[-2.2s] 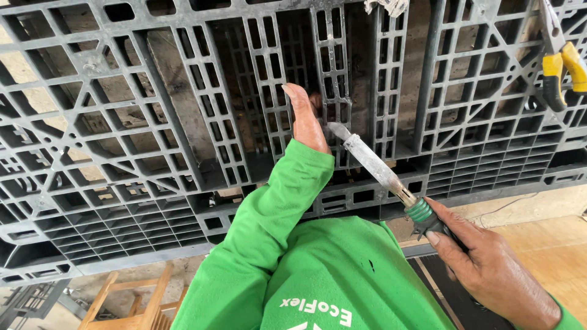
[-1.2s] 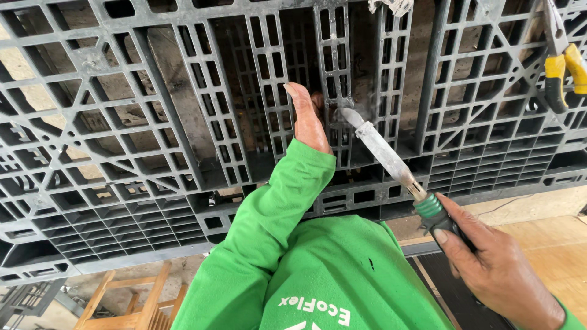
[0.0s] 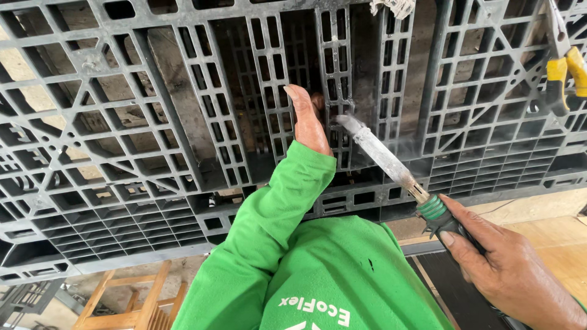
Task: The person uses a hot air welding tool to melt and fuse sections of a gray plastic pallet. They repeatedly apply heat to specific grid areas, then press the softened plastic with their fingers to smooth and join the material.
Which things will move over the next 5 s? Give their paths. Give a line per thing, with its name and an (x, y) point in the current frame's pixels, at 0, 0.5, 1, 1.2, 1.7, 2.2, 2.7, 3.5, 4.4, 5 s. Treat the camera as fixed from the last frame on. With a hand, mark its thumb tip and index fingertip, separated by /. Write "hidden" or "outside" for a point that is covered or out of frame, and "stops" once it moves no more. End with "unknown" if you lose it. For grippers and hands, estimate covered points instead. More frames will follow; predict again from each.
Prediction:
green-handled plastic welding iron: (415, 190) (415, 197) (414, 194) (409, 204) (380, 200) (371, 203) (378, 199) (387, 198) (387, 201) (396, 190)
left hand: (287, 95)/(297, 85) (286, 97)/(297, 85) (286, 96)/(296, 83) (285, 94)/(295, 81) (280, 89)/(301, 75) (279, 84)/(312, 76) (279, 89)/(296, 77) stops
right hand: (445, 242)/(445, 203) (444, 260)/(448, 207) (453, 261)/(439, 210) (438, 273)/(434, 222) (397, 267)/(394, 221) (374, 269)/(385, 222) (393, 268)/(395, 224) (401, 268)/(410, 221) (419, 253)/(416, 223) (425, 238)/(426, 206)

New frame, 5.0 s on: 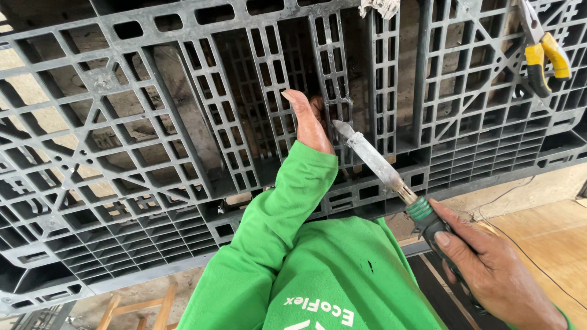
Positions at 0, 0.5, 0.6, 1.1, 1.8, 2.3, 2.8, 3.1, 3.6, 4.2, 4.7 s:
green-handled plastic welding iron: (405, 192) (425, 178) (426, 172) (418, 145) (455, 148) (427, 167) (419, 165) (428, 163) (419, 153) (412, 164) (405, 159)
left hand: (284, 99)/(298, 86) (287, 97)/(298, 87) (288, 96)/(301, 87) (289, 94)/(306, 92) (292, 91)/(307, 87) (285, 93)/(301, 90) (284, 96)/(293, 92) (281, 99)/(288, 93) (281, 98)/(308, 91) (282, 101)/(284, 94) (279, 101)/(287, 97)
right hand: (438, 238)/(435, 206) (473, 237)/(454, 191) (478, 232)/(453, 188) (513, 193)/(451, 152) (540, 201)/(504, 156) (490, 218)/(471, 170) (468, 212)/(458, 175) (475, 212)/(462, 178) (469, 199)/(455, 168) (463, 213)/(448, 177) (452, 208)/(440, 169)

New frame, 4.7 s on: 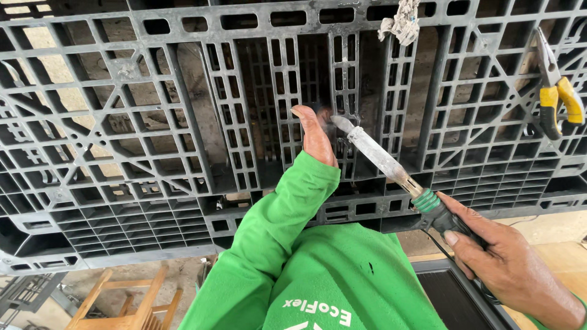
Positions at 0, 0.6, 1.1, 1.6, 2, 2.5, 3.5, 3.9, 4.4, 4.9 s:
green-handled plastic welding iron: (411, 186) (414, 183) (482, 181) outside outside outside hidden hidden hidden hidden
crumpled whitish rag: (402, 25) (402, 25) (402, 25) (402, 25) (402, 25) (402, 25) (282, 153) (285, 148) (294, 143) (293, 136)
left hand: (296, 114)/(304, 109) (295, 113)/(307, 106) (286, 115)/(303, 117) (247, 126)/(252, 118) (238, 146)/(229, 135) (256, 135)/(230, 120) (262, 118)/(283, 106) (260, 117)/(284, 105) (256, 119)/(279, 104) (260, 116)/(299, 122)
right hand: (452, 242)/(444, 201) (451, 240)/(447, 196) (481, 238)/(494, 202) (582, 196)/outside outside outside (302, 149)/(296, 135) (301, 158)/(288, 147) (302, 155)/(302, 140) (295, 145)/(298, 138)

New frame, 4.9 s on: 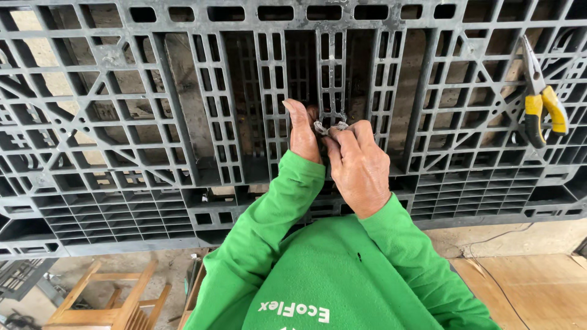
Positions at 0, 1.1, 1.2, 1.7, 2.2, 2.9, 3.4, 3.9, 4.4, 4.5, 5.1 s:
crumpled whitish rag: (330, 127) (335, 139) (332, 134) (333, 137) (321, 148) (319, 185) (333, 193) outside outside outside outside
left hand: (286, 104)/(325, 115) (302, 105)/(320, 99) (302, 107)/(324, 103) (310, 118)/(324, 116) (360, 326)/(369, 287) (379, 319)/(385, 305) (340, 199)/(329, 166) (572, 156)/outside outside outside outside
right hand: (328, 138)/(332, 131) (337, 150)/(341, 133) (336, 147)/(339, 131) (342, 145)/(343, 133) (329, 156)/(330, 146) (328, 189)/(325, 180) (350, 192)/(341, 184) outside (567, 116)/(575, 116) (583, 123)/(580, 121) outside

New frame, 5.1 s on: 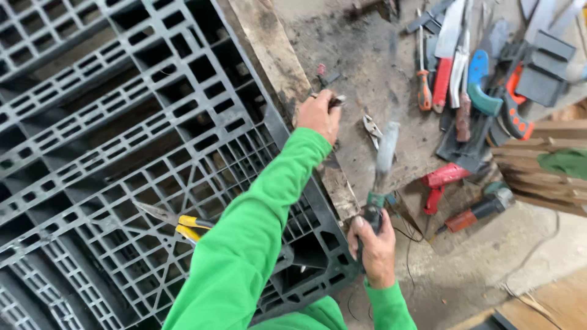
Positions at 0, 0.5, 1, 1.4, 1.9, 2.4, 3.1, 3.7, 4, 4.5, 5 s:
green-handled plastic welding iron: (380, 183) (273, 204) (275, 213) (361, 193) (370, 182) (290, 295) outside outside outside outside outside
crumpled whitish rag: (336, 100) (152, 197) hidden hidden hidden hidden hidden hidden hidden hidden hidden
small black plastic strip: hidden hidden hidden hidden (330, 47) outside outside (135, 304) (140, 291) stops
left hand: (335, 102)/(332, 92) (151, 199)/(143, 191) (41, 226)/(20, 217) (316, 83)/(317, 76) (334, 58)/(333, 42) outside outside (135, 306)/(130, 300) (140, 296)/(136, 286) (144, 293)/(138, 285) (145, 294)/(140, 283)
right hand: (358, 216)/(363, 213) (288, 241)/(293, 229) (287, 248)/(293, 238) (339, 230)/(344, 222) (343, 217)/(349, 211) (322, 315)/(326, 300) outside outside outside outside outside

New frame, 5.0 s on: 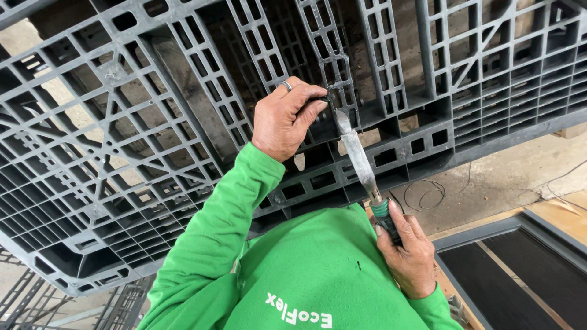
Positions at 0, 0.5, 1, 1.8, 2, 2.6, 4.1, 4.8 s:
green-handled plastic welding iron: (373, 192) (377, 186) (378, 189) (381, 187) (384, 187) (389, 181) (373, 188) (372, 186)
small black plastic strip: (322, 97) (326, 98) (326, 98) (325, 98) (326, 99) (330, 101) stops
left hand: (323, 105)/(322, 90) (325, 105)/(325, 94) (329, 102)/(325, 95) (329, 103)/(326, 94) (329, 103)/(326, 95) (330, 106)/(330, 97) (333, 105)/(332, 93) (335, 105)/(333, 97)
right hand: (379, 228)/(392, 201) (385, 224)/(397, 195) (387, 222)/(400, 196) (391, 225)/(402, 194) (394, 225)/(406, 194) (404, 226)/(414, 187) (394, 226)/(372, 226) (400, 223)/(372, 226)

